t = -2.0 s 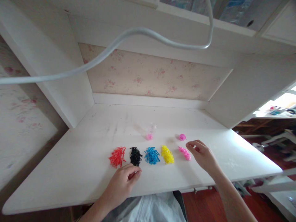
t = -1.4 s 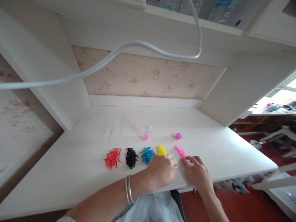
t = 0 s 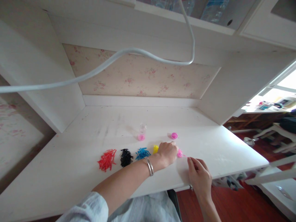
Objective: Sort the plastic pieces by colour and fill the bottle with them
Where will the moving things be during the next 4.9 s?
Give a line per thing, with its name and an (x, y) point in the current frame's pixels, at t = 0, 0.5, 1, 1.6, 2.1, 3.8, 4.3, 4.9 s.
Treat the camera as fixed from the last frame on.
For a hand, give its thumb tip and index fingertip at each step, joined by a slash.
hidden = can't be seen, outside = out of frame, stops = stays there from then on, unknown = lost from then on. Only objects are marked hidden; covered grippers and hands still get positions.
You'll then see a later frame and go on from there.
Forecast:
small pink plastic piece: (186, 157) (186, 156) (184, 151) (147, 124) hidden hidden hidden hidden
left hand: (175, 152)/(176, 153) (171, 146)/(170, 148) (167, 140)/(167, 143) (138, 152)/(140, 155) (132, 144)/(135, 147) unknown
right hand: (190, 159)/(188, 160) (189, 158)/(187, 159) (187, 152)/(185, 153) (152, 124)/(150, 126) (151, 123)/(149, 125) (175, 154)/(174, 154) (175, 154)/(174, 155) (172, 157)/(171, 156)

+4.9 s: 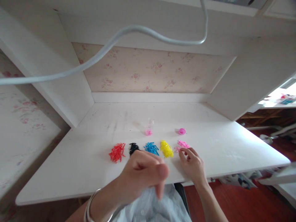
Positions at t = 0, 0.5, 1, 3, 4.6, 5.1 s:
small pink plastic piece: hidden hidden (188, 147) (159, 123) hidden hidden
left hand: (163, 166)/(158, 200) (179, 148)/(177, 149) (180, 148)/(177, 146) (146, 170)/(146, 177) (182, 157)/(182, 157) (182, 151)/(184, 151)
right hand: (181, 152)/(179, 151) (184, 150)/(181, 150) (190, 148)/(188, 148) (162, 121)/(159, 122) unknown

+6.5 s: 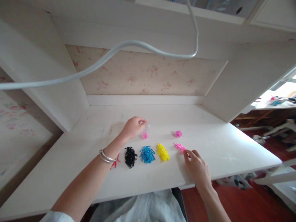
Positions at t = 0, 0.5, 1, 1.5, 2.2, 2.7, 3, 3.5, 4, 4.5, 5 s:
small pink plastic piece: (184, 150) (185, 151) (187, 149) (179, 139) (146, 123) hidden hidden hidden hidden hidden hidden
small pink plastic piece: hidden hidden hidden hidden hidden hidden (186, 156) (188, 152) (150, 124) hidden hidden
left hand: (146, 123)/(147, 123) (142, 123)/(143, 123) (131, 169)/(134, 172) (130, 169)/(133, 171) (129, 170)/(133, 173) (131, 171)/(134, 173) (133, 171)/(135, 173) (133, 170)/(135, 172) (131, 170)/(133, 172) (130, 169)/(133, 172) (133, 170)/(135, 173)
right hand: (186, 153)/(183, 152) (186, 154)/(184, 154) (189, 150)/(187, 151) (182, 138)/(180, 141) (149, 122)/(147, 123) (186, 149)/(185, 151) (189, 159)/(188, 157) (191, 154)/(189, 153) (154, 125)/(151, 124) (152, 124)/(150, 122) (188, 150)/(187, 151)

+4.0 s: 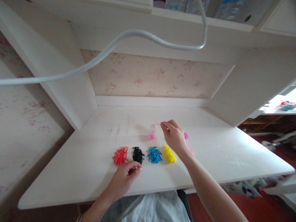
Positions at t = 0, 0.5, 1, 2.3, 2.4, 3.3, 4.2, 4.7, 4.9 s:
small pink plastic piece: hidden hidden hidden (184, 146) (183, 146) (172, 133) (152, 123) hidden hidden
small pink plastic piece: hidden hidden hidden hidden hidden (193, 152) (196, 153) (171, 134) (159, 123)
left hand: (141, 168)/(142, 170) (140, 167)/(142, 170) (143, 168)/(144, 171) (183, 146)/(182, 147) (183, 146)/(181, 147) (170, 132)/(171, 133) (151, 124)/(153, 124) (149, 173)/(147, 183) (147, 170)/(146, 180)
right hand: (163, 126)/(160, 125) (161, 124)/(158, 123) (196, 152)/(195, 153) (192, 154)/(191, 154) (193, 154)/(191, 154) (194, 154)/(192, 154) (198, 154)/(197, 154) (172, 135)/(170, 136) (161, 122)/(160, 124)

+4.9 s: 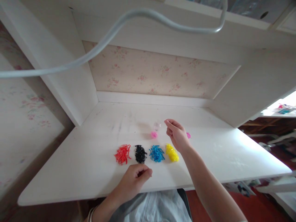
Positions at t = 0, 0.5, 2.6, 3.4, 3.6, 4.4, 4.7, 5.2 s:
small pink plastic piece: hidden hidden (196, 148) (160, 122) (158, 120) hidden hidden hidden
left hand: (152, 169)/(150, 179) (151, 171)/(149, 182) (153, 170)/(151, 179) (152, 170)/(150, 180) (152, 170)/(150, 180) (187, 165)/(184, 168) (189, 149)/(187, 149) (187, 146)/(186, 148)
right hand: (166, 121)/(165, 123) (160, 121)/(160, 122) (199, 148)/(197, 148) (163, 119)/(161, 119) (161, 120)/(159, 120) (203, 156)/(201, 155) (201, 158)/(198, 155) (200, 158)/(197, 155)

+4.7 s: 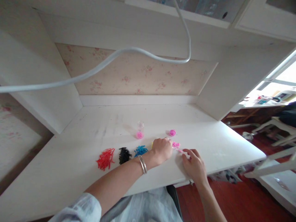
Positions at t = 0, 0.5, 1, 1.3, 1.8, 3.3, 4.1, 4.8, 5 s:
small pink plastic piece: hidden (171, 140) (158, 128) (140, 119) hidden hidden hidden hidden hidden
small pink plastic piece: hidden hidden hidden hidden hidden hidden hidden (167, 142) (159, 134)
left hand: (172, 146)/(171, 146) (171, 143)/(170, 146) (157, 128)/(158, 130) (140, 119)/(142, 119) (139, 122)/(142, 123) (130, 171)/(134, 170) (168, 148)/(168, 148) (165, 141)/(165, 142) (157, 134)/(158, 135)
right hand: (184, 154)/(182, 151) (183, 154)/(181, 151) (184, 152)/(182, 151) (184, 151)/(183, 151) (183, 151)/(183, 152) (162, 127)/(160, 129) (182, 150)/(180, 148) (179, 149)/(177, 149) (178, 149)/(178, 148)

